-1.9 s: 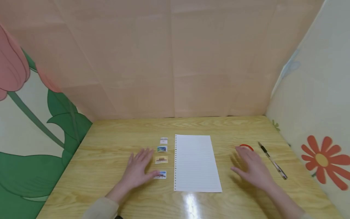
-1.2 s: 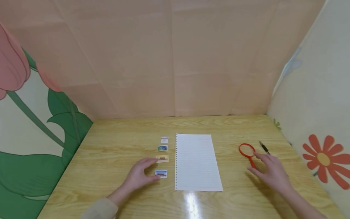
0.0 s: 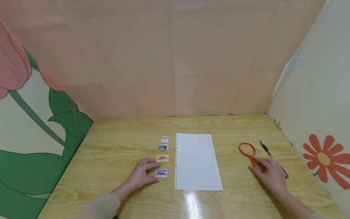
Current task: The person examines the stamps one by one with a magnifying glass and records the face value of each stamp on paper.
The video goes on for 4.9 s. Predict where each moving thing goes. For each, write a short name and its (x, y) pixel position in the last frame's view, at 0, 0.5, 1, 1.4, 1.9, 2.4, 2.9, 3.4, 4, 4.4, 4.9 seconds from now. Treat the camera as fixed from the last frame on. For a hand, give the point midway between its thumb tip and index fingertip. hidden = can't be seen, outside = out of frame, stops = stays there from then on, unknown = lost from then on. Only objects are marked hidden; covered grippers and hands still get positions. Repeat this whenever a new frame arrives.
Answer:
red magnifying glass: (250, 155) (249, 154) (249, 156) (237, 153) (209, 156) (186, 166) (174, 172) (168, 172) stops
right hand: (258, 163) (260, 160) (262, 160) (251, 158) (222, 159) (199, 168) (187, 172) (181, 173) stops

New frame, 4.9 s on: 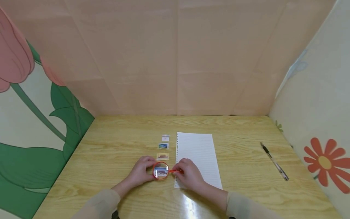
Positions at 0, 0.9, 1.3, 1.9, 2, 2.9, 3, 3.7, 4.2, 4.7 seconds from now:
red magnifying glass: (167, 171) (175, 168) (199, 164) (231, 158) (234, 157) (246, 154) stops
left hand: (164, 172) (166, 171) (167, 166) (183, 170) (186, 171) (198, 170) (198, 171) (195, 175) stops
right hand: (180, 173) (188, 170) (211, 168) (243, 163) (246, 162) (258, 158) (259, 158) (265, 155) (271, 149) (274, 148)

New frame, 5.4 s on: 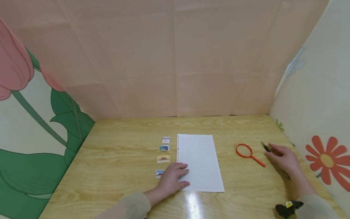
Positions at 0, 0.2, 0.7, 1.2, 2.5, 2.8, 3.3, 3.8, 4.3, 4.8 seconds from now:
black pen: (275, 160) (275, 160) (275, 159) (276, 158) (250, 154) (240, 152) (236, 145) (218, 141) (204, 142) (199, 142)
right hand: (274, 148) (274, 149) (273, 149) (276, 148) (250, 142) (241, 141) (228, 137) (210, 139) (198, 141) (194, 143)

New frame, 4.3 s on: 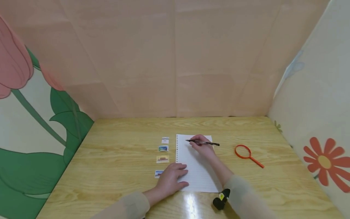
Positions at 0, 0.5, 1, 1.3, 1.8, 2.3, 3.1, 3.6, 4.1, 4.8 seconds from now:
black pen: (203, 142) (198, 143) (197, 144) (197, 144) (196, 144) (196, 145) stops
right hand: (197, 142) (193, 144) (193, 145) (193, 145) (192, 145) (192, 147) (193, 145) (194, 145) (194, 146) (195, 148)

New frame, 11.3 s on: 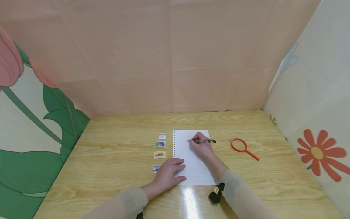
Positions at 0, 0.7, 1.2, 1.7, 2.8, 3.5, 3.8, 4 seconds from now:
black pen: (202, 141) (201, 141) (202, 141) (203, 141) (202, 142) (206, 141) (214, 143) (217, 145)
right hand: (198, 141) (197, 142) (199, 142) (200, 144) (198, 143) (200, 139) (206, 138) (210, 139)

